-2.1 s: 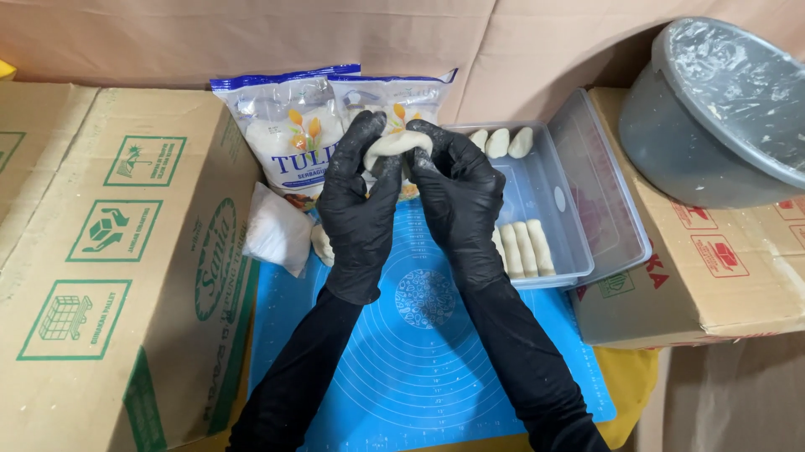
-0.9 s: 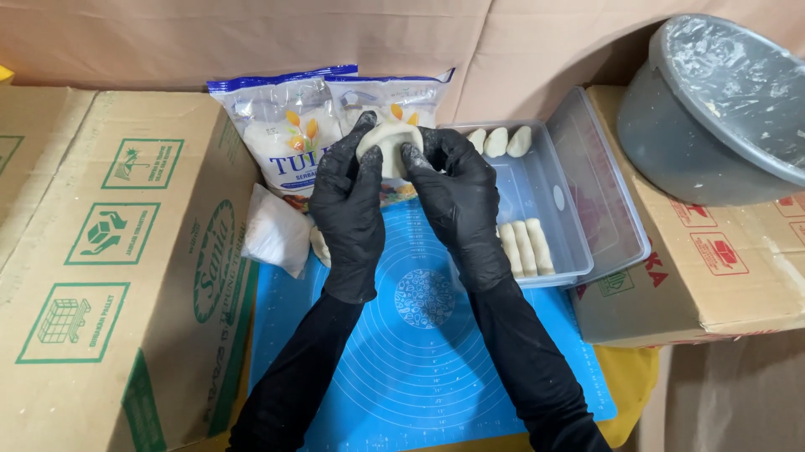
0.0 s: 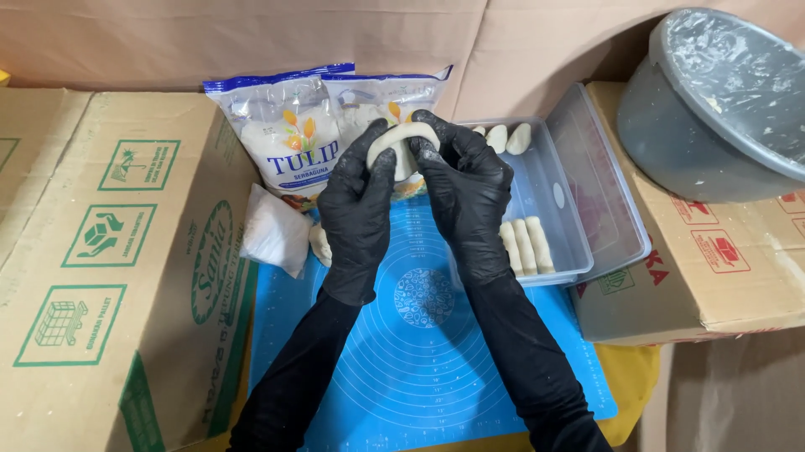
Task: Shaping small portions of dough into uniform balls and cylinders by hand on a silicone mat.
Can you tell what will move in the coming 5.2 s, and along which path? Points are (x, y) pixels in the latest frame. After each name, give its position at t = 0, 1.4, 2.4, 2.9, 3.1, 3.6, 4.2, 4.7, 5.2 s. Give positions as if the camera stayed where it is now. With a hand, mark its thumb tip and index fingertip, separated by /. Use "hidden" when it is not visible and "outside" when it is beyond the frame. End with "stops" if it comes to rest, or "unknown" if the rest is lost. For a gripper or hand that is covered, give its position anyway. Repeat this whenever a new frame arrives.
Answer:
left hand: (385, 157)/(368, 125) (389, 154)/(368, 123) (379, 146)/(376, 120) (407, 153)/(391, 123) (387, 147)/(378, 125) (403, 164)/(401, 136) (398, 158)/(388, 128) (401, 156)/(386, 120) (403, 162)/(400, 133)
right hand: (409, 133)/(423, 117) (404, 129)/(416, 115) (407, 160)/(405, 140) (414, 141)/(425, 120) (409, 144)/(427, 108) (426, 156)/(432, 142) (437, 148)/(427, 137) (414, 142)/(427, 117) (430, 144)/(446, 123)

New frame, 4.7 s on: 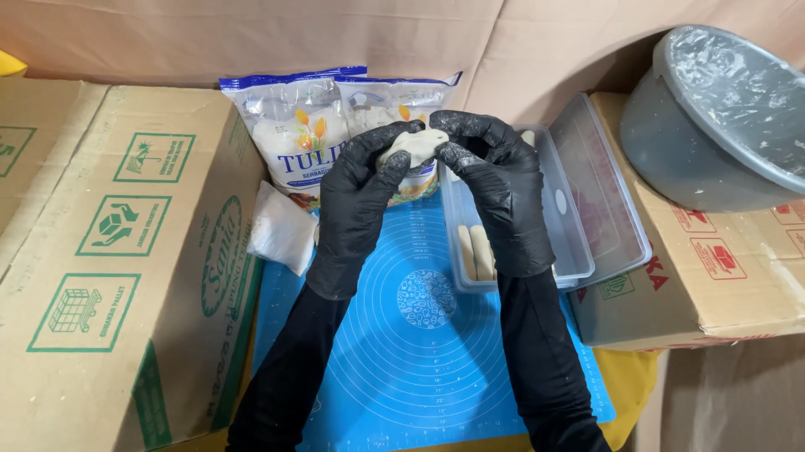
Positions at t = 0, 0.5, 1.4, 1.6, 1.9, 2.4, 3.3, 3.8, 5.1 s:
white dough portion: (414, 147) (412, 157) (417, 161) (418, 164) (419, 166) (419, 165) (396, 147) (394, 148) (428, 127)
left hand: (412, 157)/(399, 122) (414, 163)/(412, 135) (416, 191)/(407, 137) (416, 199)/(408, 139) (426, 185)/(412, 142) (427, 176)/(414, 139) (381, 148)/(386, 128) (382, 149)/(381, 127) (404, 152)/(386, 135)
right hand: (426, 144)/(439, 120) (441, 147)/(457, 126) (442, 158)/(457, 130) (436, 166)/(453, 139) (443, 158)/(448, 141) (442, 158)/(449, 137) (437, 189)/(455, 95) (421, 189)/(437, 103) (450, 127)/(449, 100)

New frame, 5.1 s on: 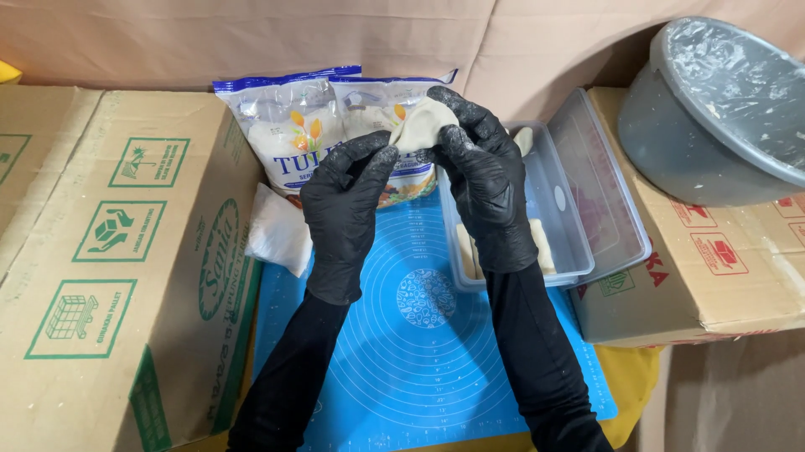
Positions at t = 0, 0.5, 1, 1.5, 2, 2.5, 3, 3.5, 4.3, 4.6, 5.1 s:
white dough portion: (423, 126) (429, 124) (425, 126) (416, 135) (411, 138) (424, 128) (441, 116) (433, 123) (421, 129) (412, 135) (420, 138)
left hand: (399, 152)/(381, 134) (403, 151)/(378, 129) (395, 146)/(383, 141) (391, 151)/(372, 137) (390, 152)/(373, 137) (373, 143)/(361, 121) (419, 170)/(404, 123) (432, 167)/(397, 115) (404, 152)/(391, 138) (406, 157)/(383, 135) (399, 163)/(395, 128)
right hand: (445, 125)/(443, 98) (453, 120)/(452, 96) (443, 127)/(441, 100) (424, 130)/(430, 109) (412, 130)/(422, 109) (444, 121)/(440, 103) (461, 120)/(459, 105) (449, 117)/(450, 111) (425, 128)/(437, 117) (419, 130)/(427, 111) (441, 140)/(451, 105)

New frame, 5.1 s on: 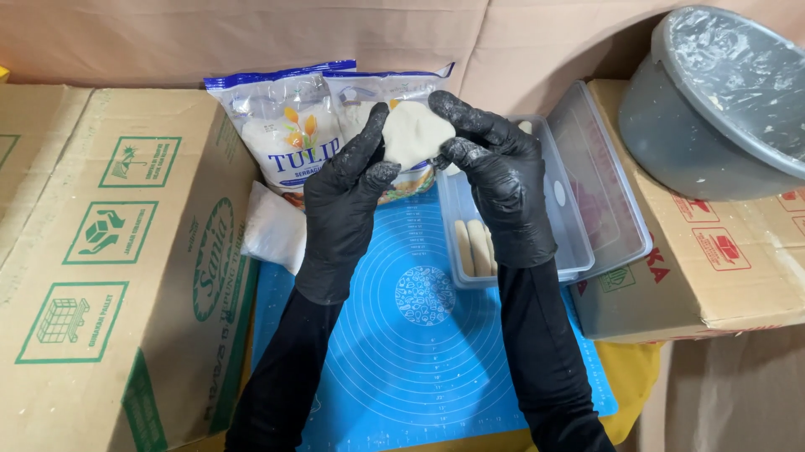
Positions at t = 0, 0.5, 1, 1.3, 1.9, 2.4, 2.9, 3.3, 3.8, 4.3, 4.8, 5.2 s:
white dough portion: (415, 134) (408, 134) (395, 131) (398, 135) (392, 131) (377, 131) (392, 142) (399, 149) (407, 158) (408, 155) (398, 147) (392, 142)
left hand: (394, 160)/(389, 124) (387, 156)/(387, 124) (387, 154)/(367, 115) (390, 148)/(372, 114) (376, 137)/(357, 113) (376, 139)/(354, 113) (386, 145)/(382, 119) (391, 147)/(384, 118) (390, 156)/(382, 122) (396, 161)/(383, 123) (390, 160)/(380, 125) (389, 159)/(377, 121)
right hand: (436, 136)/(446, 100) (430, 130)/(442, 92) (424, 157)/(438, 82) (395, 166)/(418, 101) (429, 125)/(416, 112) (420, 122)/(426, 104) (424, 133)/(438, 112) (423, 139)/(433, 123) (434, 138)/(443, 119) (484, 121)/(466, 89) (428, 175)/(425, 92) (438, 147)/(433, 119)

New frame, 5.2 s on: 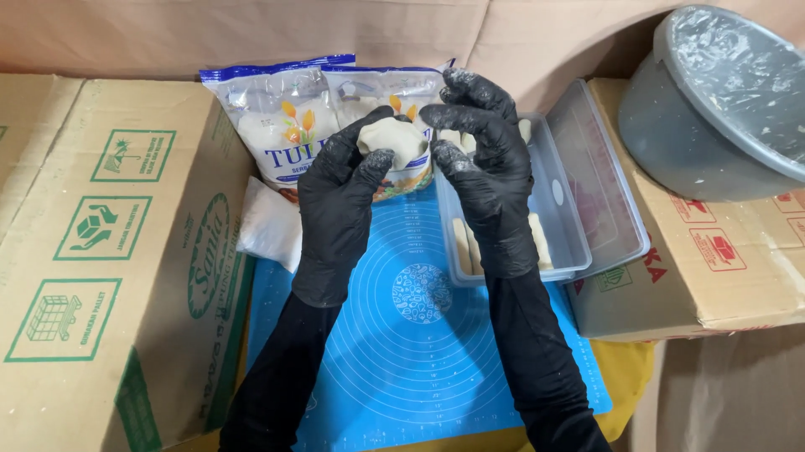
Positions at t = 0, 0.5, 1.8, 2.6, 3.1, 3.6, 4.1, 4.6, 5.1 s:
white dough portion: (392, 139) (392, 140) (374, 146) (397, 129) (396, 120) (389, 122) (392, 122) (402, 122) (392, 135)
left hand: (390, 156)/(377, 118) (385, 157)/(377, 122) (387, 145)/(365, 120) (382, 146)/(382, 116) (381, 144)/(358, 122) (372, 138)/(355, 114) (388, 144)/(361, 111) (407, 148)/(378, 107) (397, 166)/(360, 128)
right hand: (440, 145)/(436, 116) (488, 149)/(494, 76) (380, 175)/(401, 107) (393, 149)/(407, 99) (421, 119)/(426, 91) (407, 127)/(410, 105) (412, 138)/(427, 103) (408, 135)/(424, 97) (399, 163)/(407, 111)

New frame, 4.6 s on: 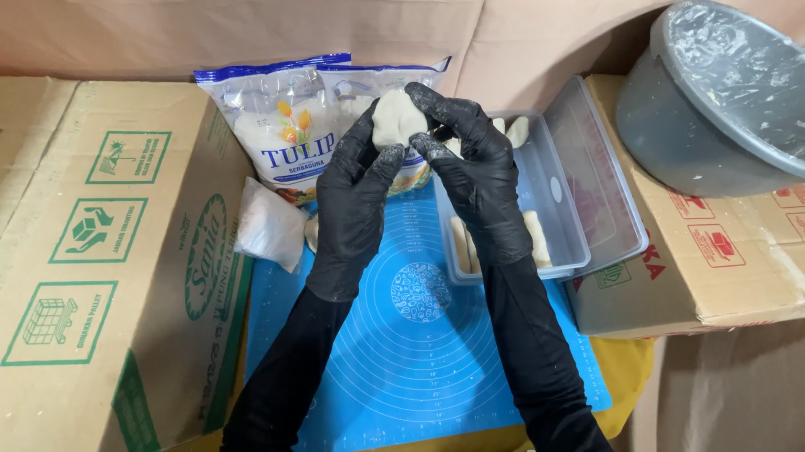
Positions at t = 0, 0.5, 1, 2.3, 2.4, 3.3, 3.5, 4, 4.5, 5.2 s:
white dough portion: (398, 121) (388, 133) (393, 130) (368, 125) (367, 126) (389, 149) (391, 153) (397, 159) (400, 161) (390, 156)
left hand: (403, 147)/(374, 106) (393, 164)/(355, 126) (378, 147)/(378, 123) (379, 134)/(350, 106) (374, 142)/(364, 113) (379, 145)/(363, 118) (377, 147)/(365, 126) (393, 149)/(375, 125) (402, 151)/(385, 129) (380, 145)/(363, 122)
right hand: (404, 134)/(419, 95) (395, 162)/(402, 109) (392, 162)/(413, 96) (390, 132)/(419, 89) (388, 133)/(411, 92) (404, 134)/(416, 116) (418, 142)/(420, 131) (423, 143)/(429, 132) (415, 138)/(419, 130) (435, 116)/(422, 108)

